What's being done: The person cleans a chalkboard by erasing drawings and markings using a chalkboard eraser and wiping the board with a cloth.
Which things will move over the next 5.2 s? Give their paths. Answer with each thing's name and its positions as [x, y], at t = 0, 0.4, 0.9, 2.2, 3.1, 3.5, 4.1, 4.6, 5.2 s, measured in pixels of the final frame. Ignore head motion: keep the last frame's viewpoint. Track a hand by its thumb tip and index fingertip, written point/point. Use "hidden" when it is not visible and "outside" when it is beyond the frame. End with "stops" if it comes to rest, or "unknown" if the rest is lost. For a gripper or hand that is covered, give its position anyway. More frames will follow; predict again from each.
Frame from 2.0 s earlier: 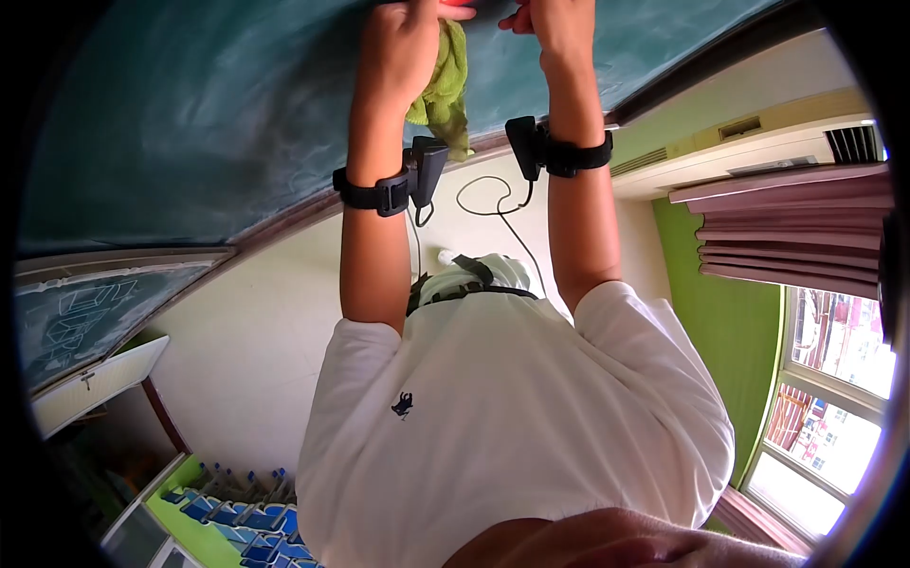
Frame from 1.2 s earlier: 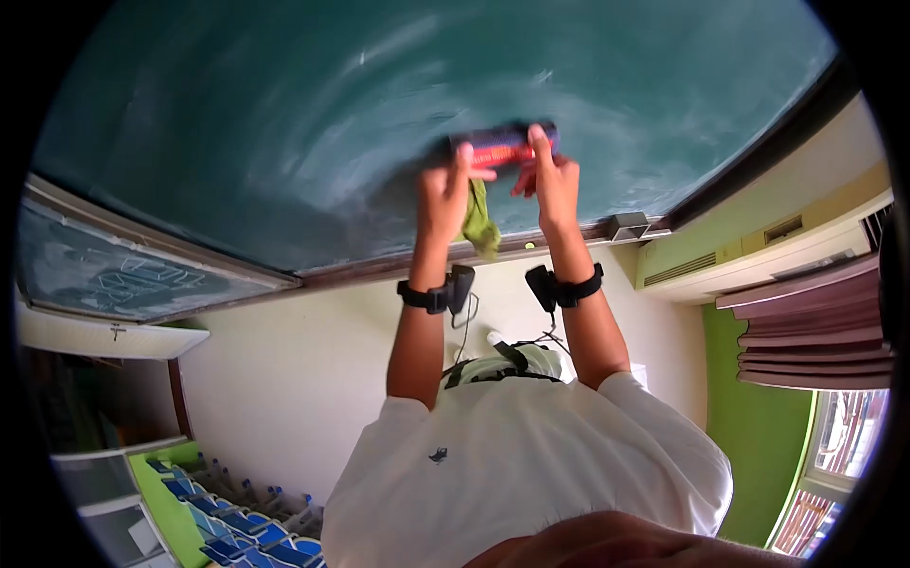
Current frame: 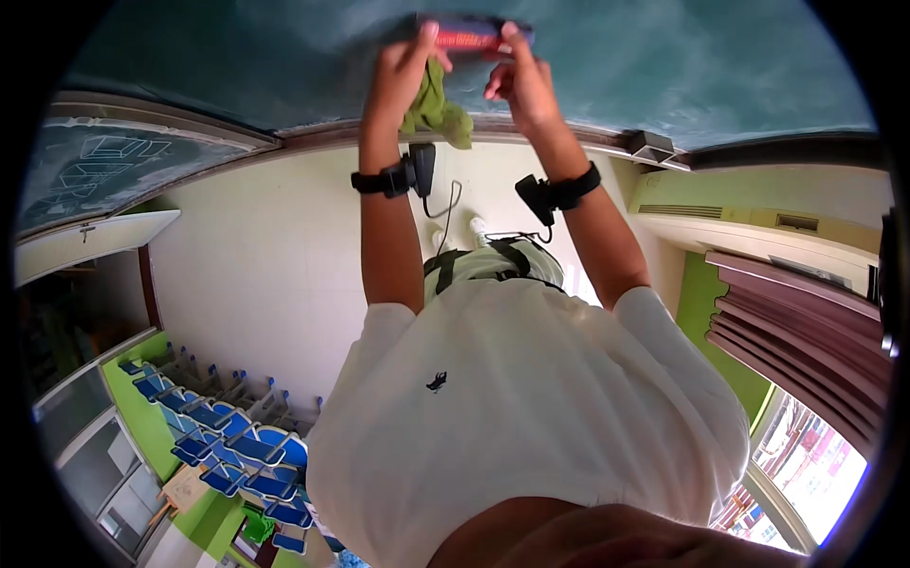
red and dark blue chalkboard eraser: [473, 35] [489, 67] [474, 110] [415, 41] [388, 81] [340, 17] [381, 74] [371, 45] [369, 20]
green cloth: [438, 109] [459, 128] [462, 147] [399, 107] [370, 142] [311, 87] [360, 130] [344, 115] [342, 102]
left hand: [434, 23]/[443, 65] [454, 58]/[481, 84] [445, 101]/[469, 123] [381, 45]/[411, 72] [367, 82]/[393, 96] [300, 24]/[342, 43] [355, 77]/[375, 88] [329, 43]/[361, 60] [328, 28]/[342, 52]
right hand: [509, 35]/[486, 61] [514, 57]/[502, 85] [489, 98]/[487, 128] [437, 34]/[438, 63] [399, 68]/[409, 92] outside/[368, 43] [396, 61]/[400, 90] [386, 29]/[394, 66] [389, 8]/[398, 45]

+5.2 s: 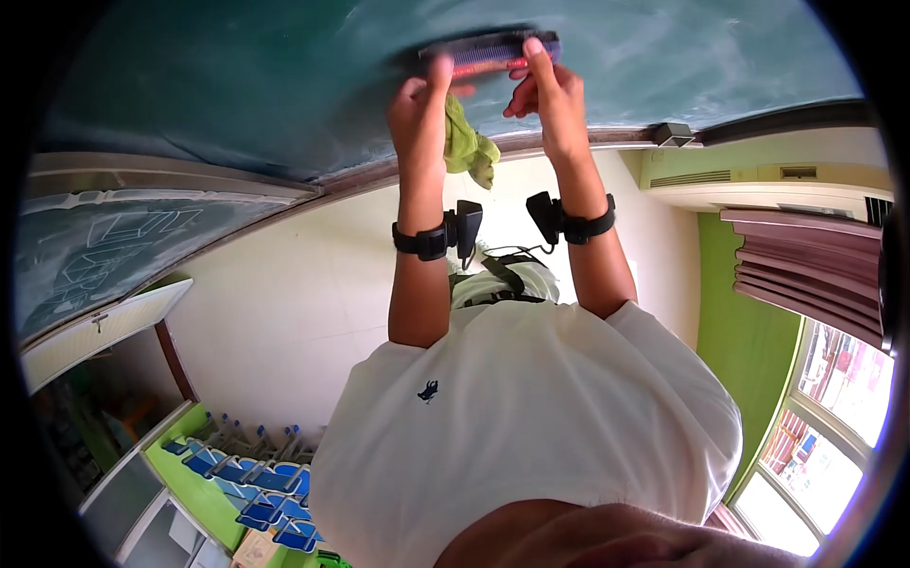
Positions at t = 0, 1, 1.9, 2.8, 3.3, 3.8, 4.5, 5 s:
red and dark blue chalkboard eraser: [488, 54] [474, 104] [432, 140] [492, 127] [526, 126] [381, 151] [523, 138] [715, 112]
green cloth: [468, 143] [452, 165] [408, 186] [381, 224] [381, 224] [389, 235] [415, 210] [409, 203]
left hand: [443, 61]/[450, 88] [438, 111]/[449, 128] [400, 151]/[407, 153] [371, 194]/[377, 194] [366, 198]/[364, 192] [366, 211]/[365, 202] [377, 186]/[388, 187] [378, 180]/[392, 179]
right hand: [525, 47]/[512, 81] [490, 94]/[489, 117] [437, 133]/[446, 144] [478, 131]/[502, 135] [515, 124]/[535, 131] [381, 148]/[400, 157] [533, 133]/[548, 144] [730, 114]/[735, 133]

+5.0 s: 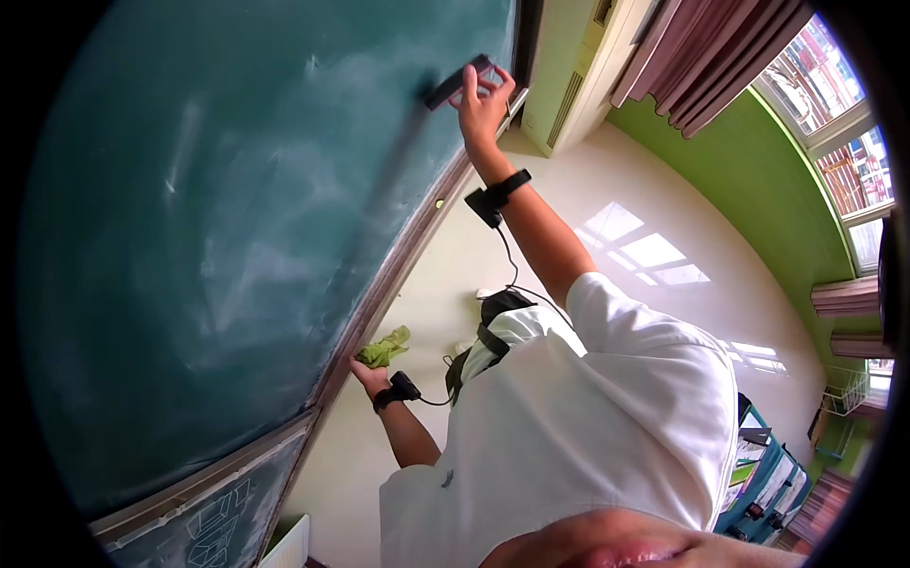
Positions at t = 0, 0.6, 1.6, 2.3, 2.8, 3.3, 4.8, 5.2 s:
red and dark blue chalkboard eraser: [459, 82] [489, 71] [496, 89] [479, 94] [508, 93] [497, 114] stops
green cloth: [384, 348] [399, 315] [491, 192] [471, 216] [473, 247] [480, 246] [353, 428] [359, 392]
small gray chalk box: [516, 99] hidden [476, 136] [451, 165] [459, 163] stops
left hand: [351, 351]/[359, 342] [367, 316]/[373, 310] [472, 166]/[466, 168] [452, 192]/[438, 202] [454, 221]/[436, 233] [457, 226]/[447, 235] [328, 428]/[328, 423] [329, 399]/[334, 390]
right hand: [464, 70]/[493, 70] [490, 61]/[503, 68] [487, 100]/[503, 92] [477, 108]/[487, 96] [509, 91]/[517, 94] [496, 105]/[513, 111] [437, 312]/[438, 311] [516, 234]/[520, 236]

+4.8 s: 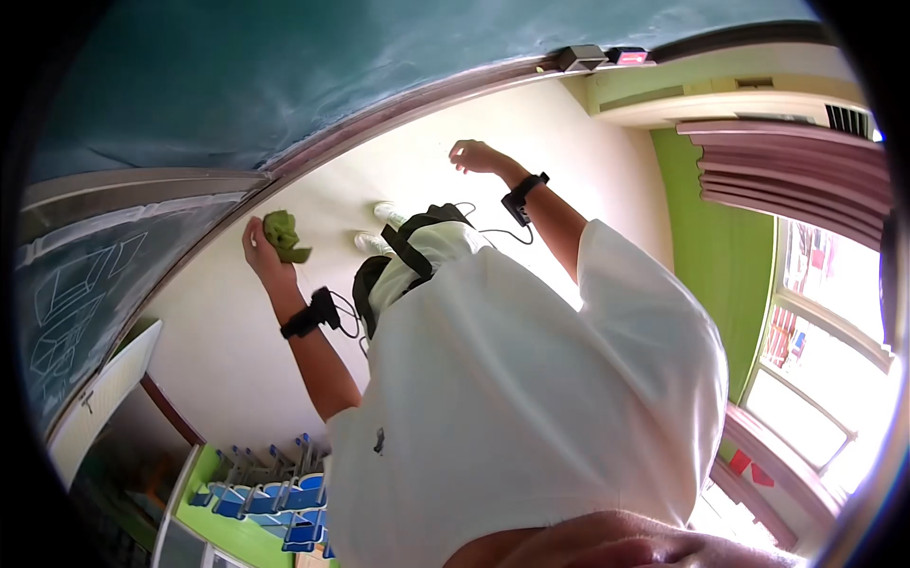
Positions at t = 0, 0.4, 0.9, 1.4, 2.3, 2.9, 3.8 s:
red and dark blue chalkboard eraser: [627, 55] [627, 55] [627, 55] [617, 54] [276, 269] [102, 348] hidden
green cloth: [284, 236] [310, 195] [373, 163] [380, 157] [319, 331] [171, 374] hidden
left hand: [257, 222]/[258, 216] [270, 188]/[283, 179] [340, 152]/[355, 145] [348, 147]/[361, 142] [284, 297]/[288, 281] [117, 356]/[111, 331] unknown
right hand: [451, 159]/[450, 159] [575, 147]/[572, 151] [622, 61]/[637, 70] [606, 57]/[647, 46] [289, 301]/[259, 284] [121, 378]/[84, 377] unknown

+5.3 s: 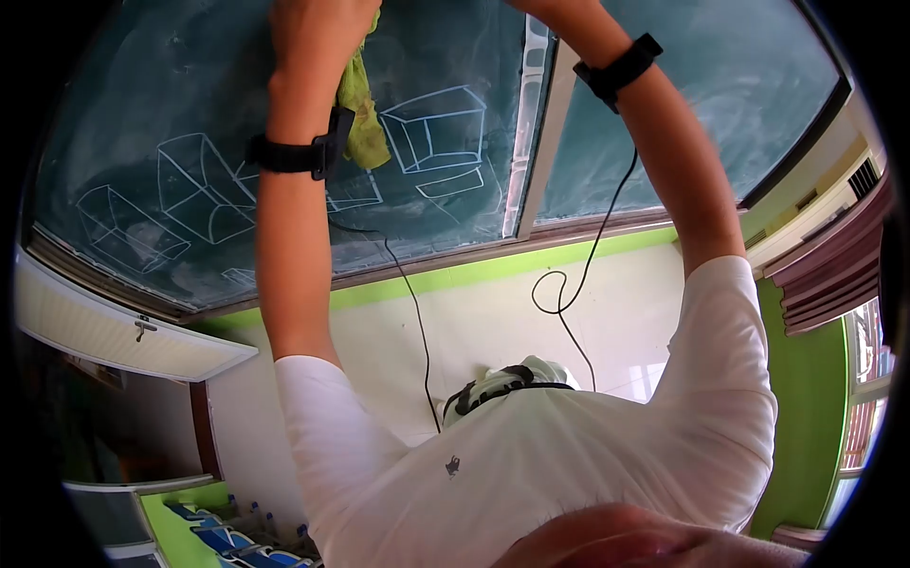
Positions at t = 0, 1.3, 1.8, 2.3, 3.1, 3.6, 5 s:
red and dark blue chalkboard eraser: hidden [425, 190] [407, 140] [448, 225] [468, 197] [470, 222] [462, 228]
green cloth: [361, 111] [400, 264] [385, 211] [423, 291] [449, 279] [464, 272] [476, 263]
left hand: outside [390, 217]/[410, 197] [391, 146]/[396, 136] [421, 253]/[436, 233] [442, 226]/[455, 203] [462, 246]/[454, 247] [469, 226]/[469, 236]
right hand: outside [457, 193]/[428, 184] [446, 142]/[431, 125] [472, 226]/[455, 221] [496, 210]/[486, 204] [498, 229]/[484, 222] [479, 239]/[470, 224]

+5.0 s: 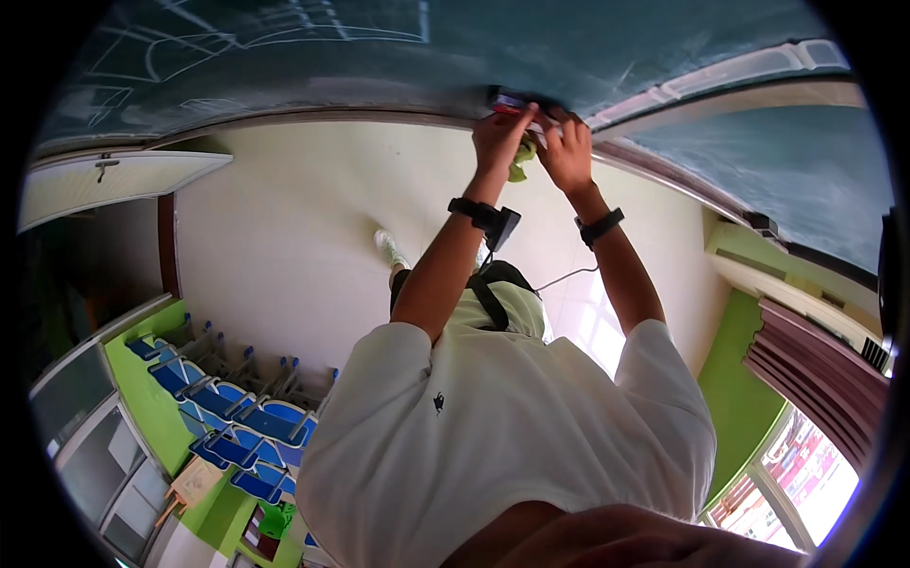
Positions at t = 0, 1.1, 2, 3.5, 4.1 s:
red and dark blue chalkboard eraser: [523, 108] [364, 60] [336, 3] [180, 12] [236, 29]
green cloth: [522, 159] hidden [292, 146] [170, 127] [221, 97]
left hand: [532, 110]/[526, 120] [341, 96]/[355, 54] [322, 15]/outside [179, 34]/[152, 17] [223, 48]/[208, 28]
right hand: [538, 133]/[538, 111] [380, 81]/[353, 64] [402, 42]/[379, 12] [232, 7]/[192, 5] [276, 39]/[244, 30]

